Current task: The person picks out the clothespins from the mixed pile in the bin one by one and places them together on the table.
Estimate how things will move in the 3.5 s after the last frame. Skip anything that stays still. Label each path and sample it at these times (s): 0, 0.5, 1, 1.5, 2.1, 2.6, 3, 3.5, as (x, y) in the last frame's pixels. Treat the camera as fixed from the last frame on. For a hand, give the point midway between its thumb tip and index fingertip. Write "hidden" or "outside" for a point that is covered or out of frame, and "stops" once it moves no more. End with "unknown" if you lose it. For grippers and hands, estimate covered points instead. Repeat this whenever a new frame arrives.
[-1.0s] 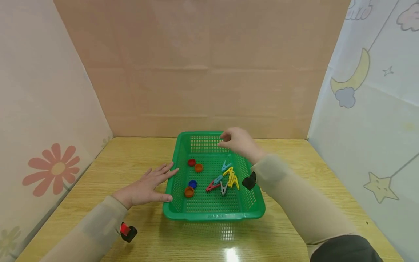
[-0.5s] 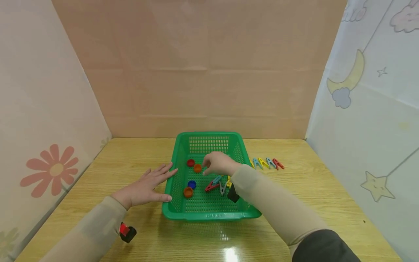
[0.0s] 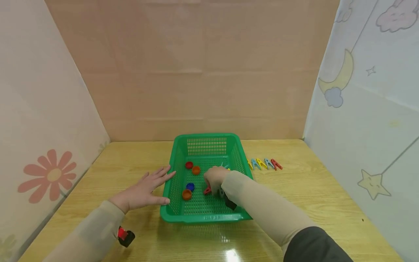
red clothespin: (208, 191) (203, 192) (203, 191) (199, 190) (200, 188) (198, 185) (195, 176) hidden
right hand: (214, 193) (208, 195) (213, 194) (209, 192) (210, 191) (204, 185) (201, 177) unknown

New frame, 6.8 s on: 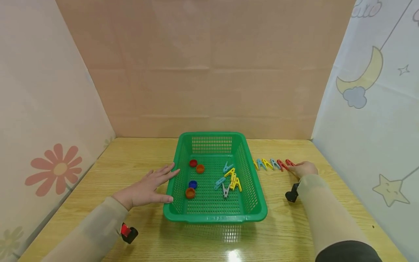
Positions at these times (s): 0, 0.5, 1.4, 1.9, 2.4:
right hand: (298, 170) (297, 170) (295, 158) (287, 151) unknown

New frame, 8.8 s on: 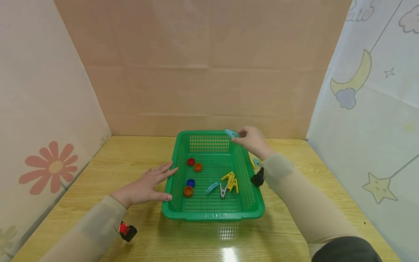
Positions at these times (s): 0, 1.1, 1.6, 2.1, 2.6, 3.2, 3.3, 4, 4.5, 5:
light blue clothespin: (232, 135) (259, 163) (257, 172) (258, 174) stops
right hand: (238, 137) (265, 169) (265, 180) (266, 182) (263, 183) (267, 176) (268, 173) (265, 154) (252, 143) (230, 149)

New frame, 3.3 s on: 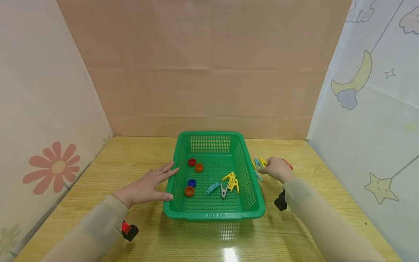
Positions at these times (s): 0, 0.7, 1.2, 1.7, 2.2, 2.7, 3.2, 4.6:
right hand: (268, 173) (266, 154) (252, 144) (230, 149) (214, 169) (212, 186) (214, 188) (218, 190)

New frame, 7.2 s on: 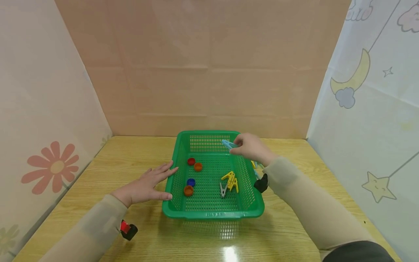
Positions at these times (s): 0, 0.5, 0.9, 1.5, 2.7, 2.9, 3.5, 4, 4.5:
light blue clothespin: (228, 145) (243, 140) (259, 139) (265, 157) (263, 173) stops
right hand: (235, 149) (250, 144) (265, 146) (271, 165) (270, 180) (270, 180) (272, 173) (270, 158) (260, 143)

